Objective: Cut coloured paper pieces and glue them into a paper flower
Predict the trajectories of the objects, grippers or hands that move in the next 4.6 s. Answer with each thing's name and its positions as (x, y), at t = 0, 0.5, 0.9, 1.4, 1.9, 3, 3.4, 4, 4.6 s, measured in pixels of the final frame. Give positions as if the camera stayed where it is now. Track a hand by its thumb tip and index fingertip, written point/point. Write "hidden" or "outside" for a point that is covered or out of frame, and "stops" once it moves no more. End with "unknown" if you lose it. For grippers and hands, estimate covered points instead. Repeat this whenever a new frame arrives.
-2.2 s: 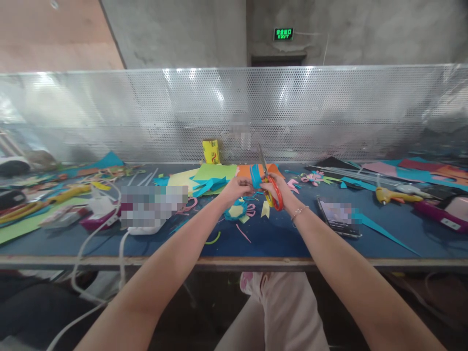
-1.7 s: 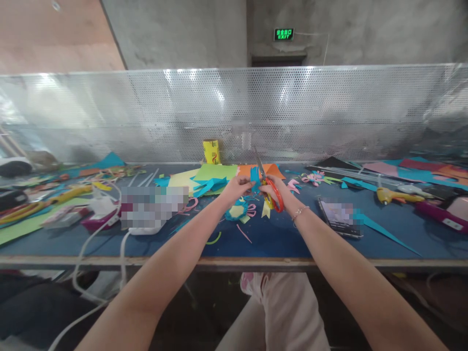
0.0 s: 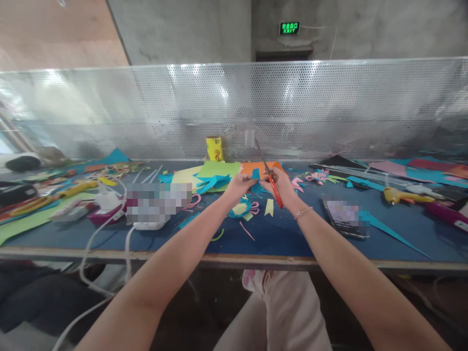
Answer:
red and yellow handled scissors: (270, 175) (270, 176) (269, 176) (272, 174) (273, 174) (279, 187) (279, 187) (276, 185) (275, 185)
small blue paper piece: (256, 175) (255, 175) (255, 175) (258, 174) (257, 174) (248, 169) (250, 169) (254, 171) (256, 172)
left hand: (260, 180)/(256, 184) (262, 182)/(258, 184) (260, 181)/(258, 183) (262, 185)/(260, 182) (257, 180)/(254, 175) (240, 167)/(238, 163) (242, 170)/(240, 164) (248, 174)/(244, 166) (249, 172)/(244, 166)
right hand: (261, 184)/(263, 175) (263, 184)/(262, 177) (262, 184)/(262, 176) (263, 182)/(266, 174) (262, 183)/(265, 176) (271, 195)/(273, 195) (271, 194)/(278, 198) (269, 194)/(275, 197) (267, 193)/(273, 196)

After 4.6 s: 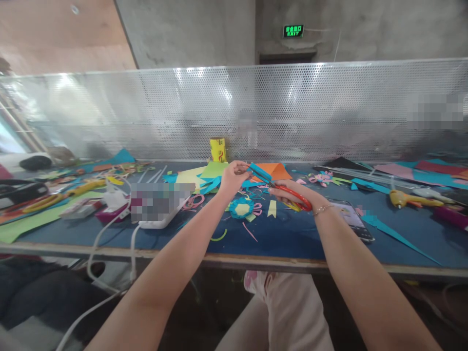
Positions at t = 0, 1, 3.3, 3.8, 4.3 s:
left hand: (252, 173)/(247, 167) (252, 173)/(246, 167) (213, 176)/(204, 173) (252, 169)/(250, 178) (254, 174)/(252, 177)
right hand: (271, 194)/(277, 198) (268, 192)/(277, 198) (267, 194)/(273, 197) (263, 189)/(269, 192) (261, 190)/(268, 194)

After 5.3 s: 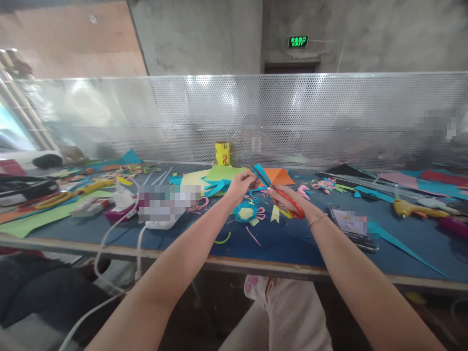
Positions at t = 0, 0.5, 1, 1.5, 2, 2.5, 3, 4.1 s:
red and yellow handled scissors: (274, 190) (275, 191) (283, 189) (285, 179) (280, 180) (281, 180) (276, 191) (275, 189)
small blue paper piece: (260, 175) (260, 175) (254, 177) (263, 184) (266, 184) (260, 178) (248, 169) (257, 175)
left hand: (258, 178)/(256, 179) (258, 178)/(255, 179) (253, 174)/(250, 175) (260, 186)/(255, 186) (265, 189)/(263, 184) (262, 183)/(257, 179) (248, 172)/(245, 170) (259, 178)/(254, 178)
right hand: (267, 194)/(271, 200) (265, 194)/(272, 200) (278, 187)/(281, 198) (271, 185)/(277, 179) (269, 187)/(273, 181) (269, 187)/(274, 184) (271, 197)/(278, 204) (268, 192)/(274, 201)

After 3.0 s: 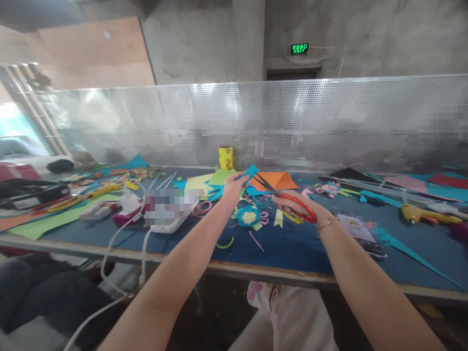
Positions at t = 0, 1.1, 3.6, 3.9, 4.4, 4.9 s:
red and yellow handled scissors: (279, 195) (278, 194) (275, 194) (274, 193) (277, 194) (290, 182)
small blue paper piece: (251, 174) (260, 179) (260, 178) (260, 178) (255, 179) (265, 185)
left hand: (251, 177)/(248, 175) (262, 182)/(257, 183) (260, 181)/(256, 181) (260, 180)/(256, 181) (256, 179)/(253, 179) (263, 185)/(261, 188)
right hand: (274, 201)/(281, 209) (271, 196)/(278, 205) (267, 196)/(273, 204) (265, 198)/(274, 205) (272, 196)/(275, 206) (274, 188)/(282, 183)

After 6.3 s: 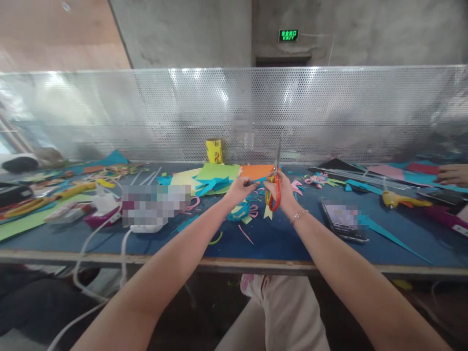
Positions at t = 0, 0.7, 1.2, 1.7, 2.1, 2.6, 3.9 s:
red and yellow handled scissors: hidden (279, 177) (271, 179) (275, 176) (267, 187) (265, 188) (263, 189)
small blue paper piece: (257, 181) (256, 184) (258, 187) (258, 183) (237, 166) (243, 168) (246, 170)
left hand: (260, 185)/(258, 189) (246, 183)/(246, 185) (258, 188)/(259, 188) (258, 186)/(255, 186) (239, 170)/(236, 171) (243, 172)/(240, 170) (242, 173)/(241, 173)

